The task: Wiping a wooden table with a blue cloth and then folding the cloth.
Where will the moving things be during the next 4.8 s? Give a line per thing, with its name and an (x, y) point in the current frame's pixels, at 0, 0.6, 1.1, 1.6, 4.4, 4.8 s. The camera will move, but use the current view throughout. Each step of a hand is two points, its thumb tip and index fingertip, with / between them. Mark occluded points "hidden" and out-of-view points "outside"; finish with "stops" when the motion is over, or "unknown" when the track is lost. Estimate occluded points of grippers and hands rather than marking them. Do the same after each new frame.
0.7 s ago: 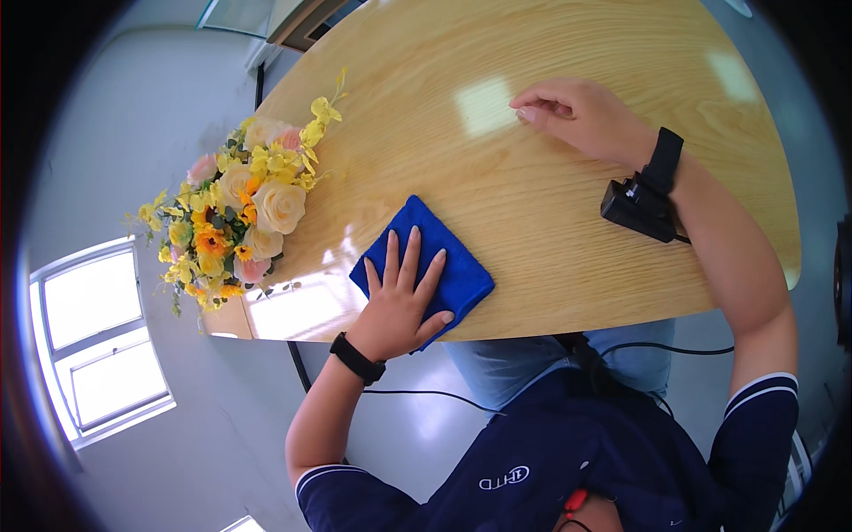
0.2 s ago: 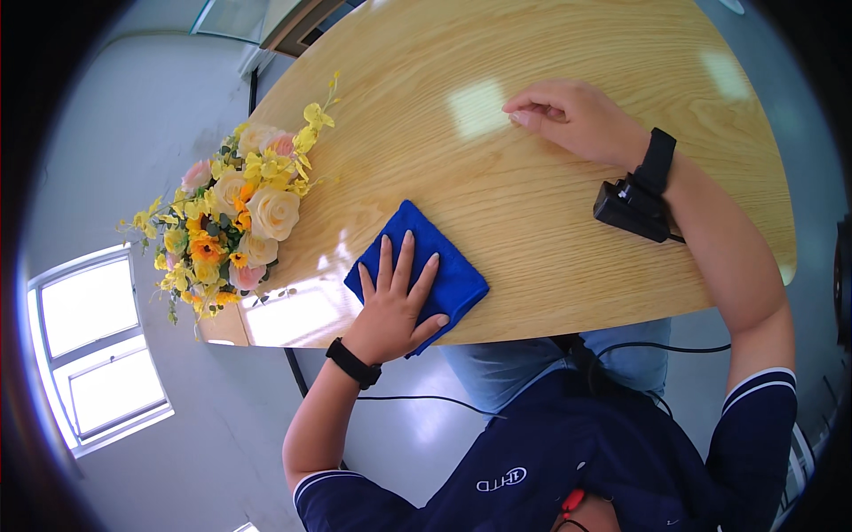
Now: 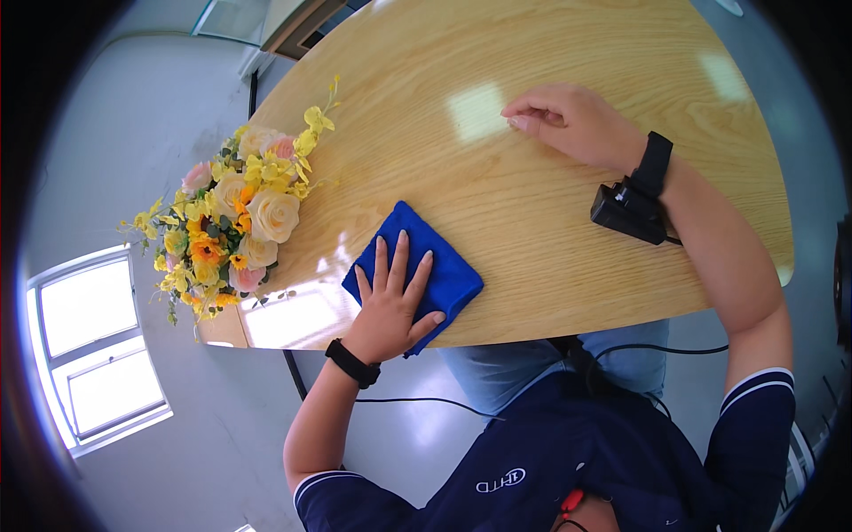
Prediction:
blue cloth: (413, 278) (351, 262) (318, 258) (313, 243) (335, 218) (338, 217)
left hand: (443, 316)/(428, 255) (374, 272)/(348, 229) (330, 258)/(307, 230) (313, 252)/(314, 231) (357, 222)/(329, 194) (342, 220)/(342, 199)

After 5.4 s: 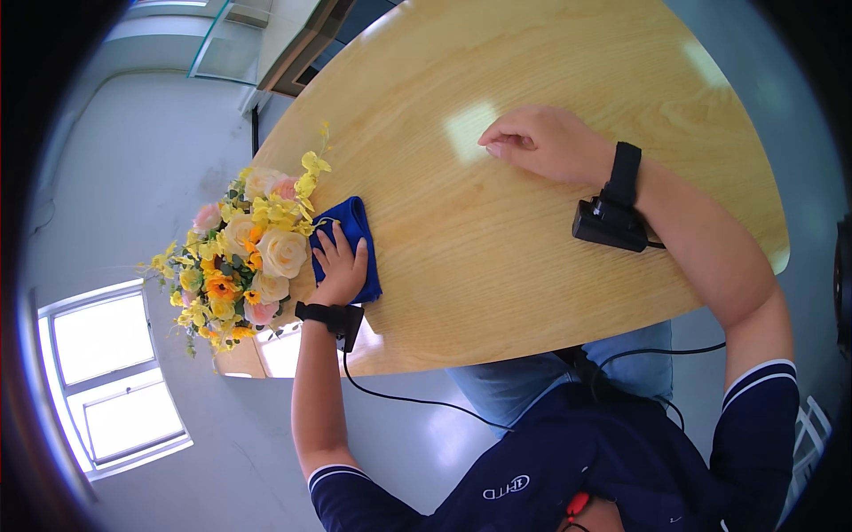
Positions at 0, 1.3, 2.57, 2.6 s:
right hand: (494, 148)/(492, 144) (507, 130)/(492, 116) (519, 138)/(505, 128) (518, 138)/(505, 128)

